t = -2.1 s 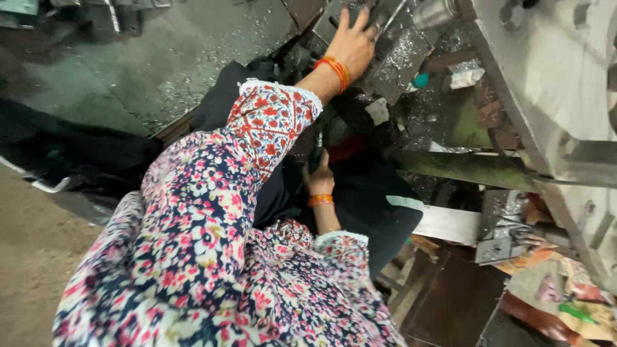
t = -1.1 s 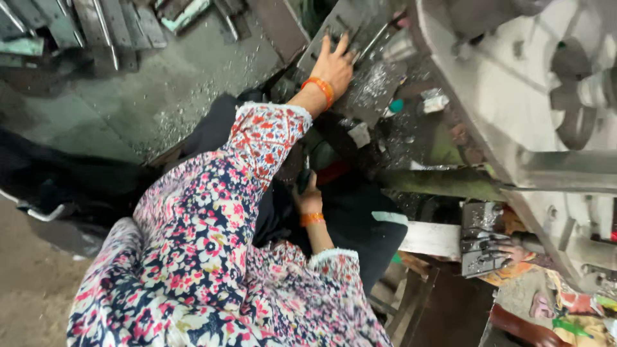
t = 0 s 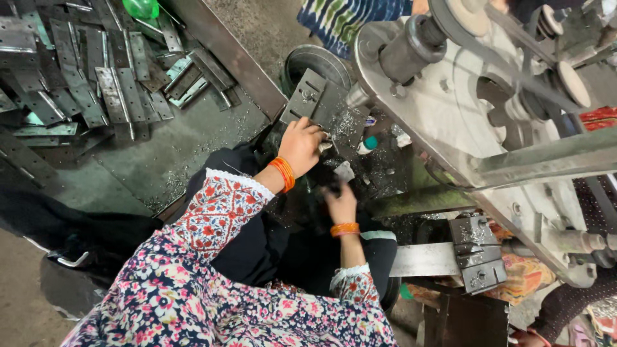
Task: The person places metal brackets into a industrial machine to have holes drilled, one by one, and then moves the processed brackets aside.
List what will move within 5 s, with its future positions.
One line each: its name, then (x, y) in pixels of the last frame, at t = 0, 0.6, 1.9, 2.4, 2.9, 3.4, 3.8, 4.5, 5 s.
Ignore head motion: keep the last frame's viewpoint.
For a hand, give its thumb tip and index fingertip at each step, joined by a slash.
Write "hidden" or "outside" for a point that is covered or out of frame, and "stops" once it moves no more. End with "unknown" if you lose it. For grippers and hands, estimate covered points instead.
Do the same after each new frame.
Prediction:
steel hinge bracket: (324, 145) (322, 129) (322, 119) (322, 114) (324, 118) (324, 113) (324, 110) (322, 109) (324, 105)
machine lever with black grip: (328, 183) hidden (308, 203) (302, 211) (298, 216) (308, 202) (295, 213) stops
left hand: (318, 148)/(325, 138) (304, 110)/(308, 93) (310, 142)/(310, 131) (310, 142)/(311, 127) (312, 143)/(311, 130) (313, 141)/(313, 127) (314, 140)/(311, 128) (313, 130)/(310, 126) (314, 128)/(311, 125)
right hand: (324, 188)/(336, 174) (328, 158)/(332, 147) (302, 216)/(316, 192) (293, 217)/(307, 198) (289, 219)/(303, 204) (300, 211)/(313, 194) (290, 217)/(303, 202) stops

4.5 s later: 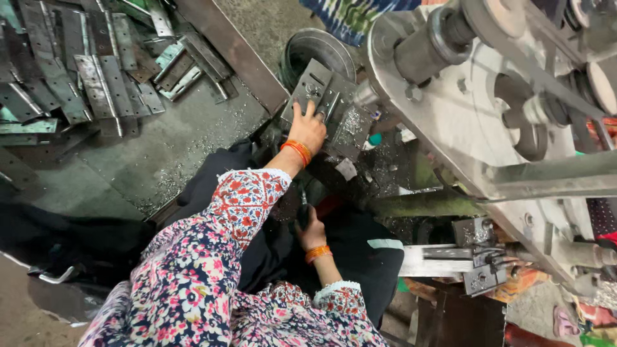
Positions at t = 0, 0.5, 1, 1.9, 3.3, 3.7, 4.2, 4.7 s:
steel hinge bracket: (174, 70) (174, 70) (174, 70) (174, 70) (174, 70) (174, 70) (178, 66) (208, 133)
machine lever with black grip: (304, 215) (300, 214) (313, 201) (302, 219) (309, 201) (315, 205) (317, 206) (314, 201)
left hand: (321, 132)/(317, 127) (321, 129)/(318, 126) (324, 130)/(321, 126) (328, 123)/(326, 120) (267, 89)/(264, 80) (186, 84)/(172, 69) (186, 85)/(185, 82) (204, 135)/(203, 130)
right hand: (295, 219)/(309, 202) (294, 218)/(309, 201) (309, 211)/(321, 191) (293, 225)/(308, 206) (306, 218)/(317, 198) (307, 215)/(318, 192) stops

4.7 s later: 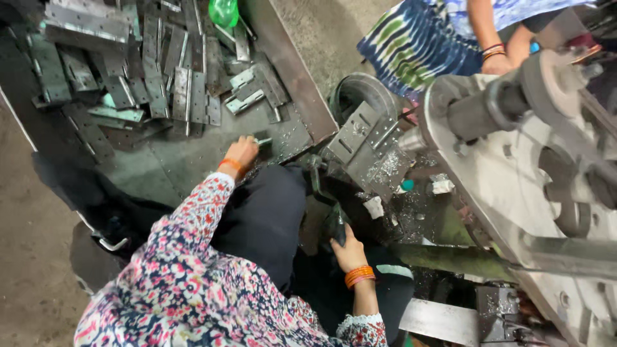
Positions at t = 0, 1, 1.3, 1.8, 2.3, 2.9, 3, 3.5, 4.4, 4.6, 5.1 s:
steel hinge bracket: (257, 145) (378, 152) (378, 163) (385, 145) (380, 156) (380, 156) (380, 156) (380, 156) (387, 144) (387, 142) (386, 132)
machine lever with black grip: (337, 227) (338, 230) (339, 229) (340, 230) hidden hidden hidden hidden (325, 245) (320, 242) (321, 240)
left hand: (252, 146)/(252, 142) (364, 175)/(363, 172) (363, 193)/(366, 183) (361, 179)/(367, 169) (377, 222)/(386, 210) (356, 231)/(377, 237) (359, 231)/(380, 237) (367, 217)/(383, 207) (355, 172)/(354, 170) (356, 177)/(353, 172) (358, 167)/(357, 164)
right hand: (332, 239)/(345, 221) (329, 239)/(348, 222) (329, 237)/(348, 221) (331, 238)/(347, 221) (375, 224)/(398, 212) (368, 234)/(373, 231) (372, 232)/(377, 231) (378, 226)/(400, 212) (320, 247)/(338, 237) (314, 247)/(331, 238) (314, 244)/(333, 233)

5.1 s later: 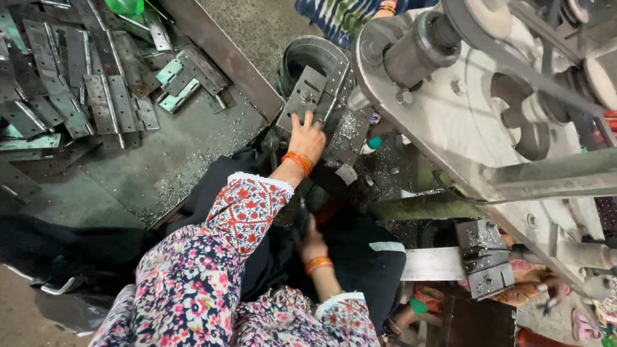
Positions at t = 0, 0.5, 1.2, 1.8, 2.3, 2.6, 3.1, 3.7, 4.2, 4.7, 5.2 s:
steel hinge bracket: (335, 96) (330, 112) (336, 104) (338, 102) (330, 122) (328, 131) (335, 140) (367, 145) (323, 135) (329, 126) (329, 122)
machine lever with black grip: (302, 222) (313, 213) (308, 215) (296, 226) (314, 212) (313, 213) hidden hidden hidden (312, 228) (316, 222)
left hand: (317, 139)/(316, 136) (319, 136)/(318, 133) (321, 133)/(321, 126) (322, 127)/(322, 120) (315, 154)/(313, 148) (315, 157)/(313, 151) (319, 148)/(325, 134) (341, 128)/(339, 117) (312, 156)/(314, 134) (314, 143)/(315, 140) (318, 146)/(314, 141)
right hand: (295, 227)/(312, 211) (305, 226)/(320, 208) (301, 225)/(318, 207) (288, 234)/(306, 218) (307, 223)/(323, 204) (307, 223)/(323, 205) (330, 199)/(339, 190) (374, 166)/(378, 167) (319, 170)/(324, 157) (303, 243)/(321, 222) (309, 237)/(325, 217)

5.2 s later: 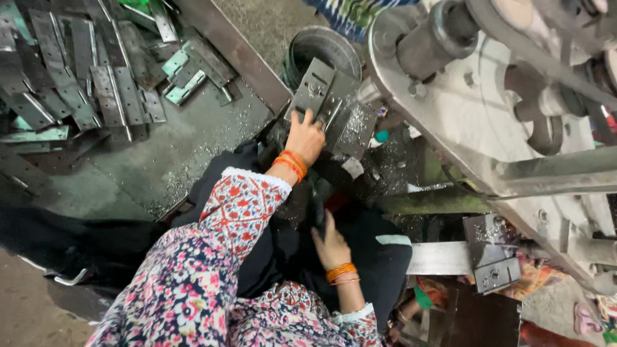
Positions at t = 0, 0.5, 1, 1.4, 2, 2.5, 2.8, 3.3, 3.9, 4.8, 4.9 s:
steel hinge bracket: (333, 116) (333, 111) (332, 104) (334, 96) (343, 91) hidden hidden hidden hidden hidden hidden
dark steel hinge bracket: hidden hidden hidden hidden hidden hidden hidden hidden (219, 123) (229, 134) (233, 134)
bunch of grey and greenish hinges: (197, 68) (197, 68) (197, 68) (197, 68) (197, 68) (197, 68) (188, 72) (193, 74) (181, 134) stops
machine lever with black grip: (319, 217) (304, 223) (304, 226) (304, 220) (303, 223) (312, 211) (313, 214) (317, 219) stops
left hand: (321, 141)/(317, 135) (320, 130)/(318, 125) (322, 127)/(320, 124) (322, 130)/(319, 125) (327, 121)/(327, 113) (215, 87)/(210, 79) (192, 80)/(193, 61) (199, 93)/(198, 54) (195, 145)/(196, 113) (221, 120)/(213, 97) (225, 120)/(215, 95)
right hand: (312, 232)/(328, 211) (298, 237)/(314, 217) (299, 243)/(315, 219) (299, 238)/(317, 213) (296, 242)/(316, 221) (311, 229)/(324, 209) (310, 231)/(324, 209) (314, 234)/(328, 209) (315, 227)/(328, 206) (316, 235)/(328, 212) (316, 235)/(329, 212)

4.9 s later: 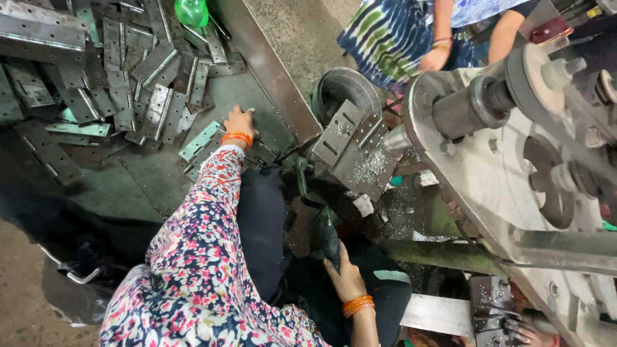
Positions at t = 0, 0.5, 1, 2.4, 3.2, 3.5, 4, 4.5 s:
dark steel hinge bracket: (259, 149) (282, 128) (366, 166) (368, 138) (371, 131) stops
machine lever with black grip: (331, 243) (329, 243) (329, 239) (334, 238) (319, 246) (313, 247) (317, 247) (338, 236)
left hand: (256, 135)/(252, 111) (280, 126)/(295, 106) (353, 193)/(373, 191) (342, 168)/(341, 166) (345, 168)/(344, 162) (344, 167)/(345, 161) (341, 169)/(341, 164) (340, 173)/(341, 166)
right hand: (326, 261)/(341, 241) (324, 259)/(340, 237) (324, 256)/(341, 234) (324, 258)/(341, 240) (314, 262)/(333, 244) (308, 263)/(328, 244) (310, 263)/(330, 245) (332, 253)/(349, 235)

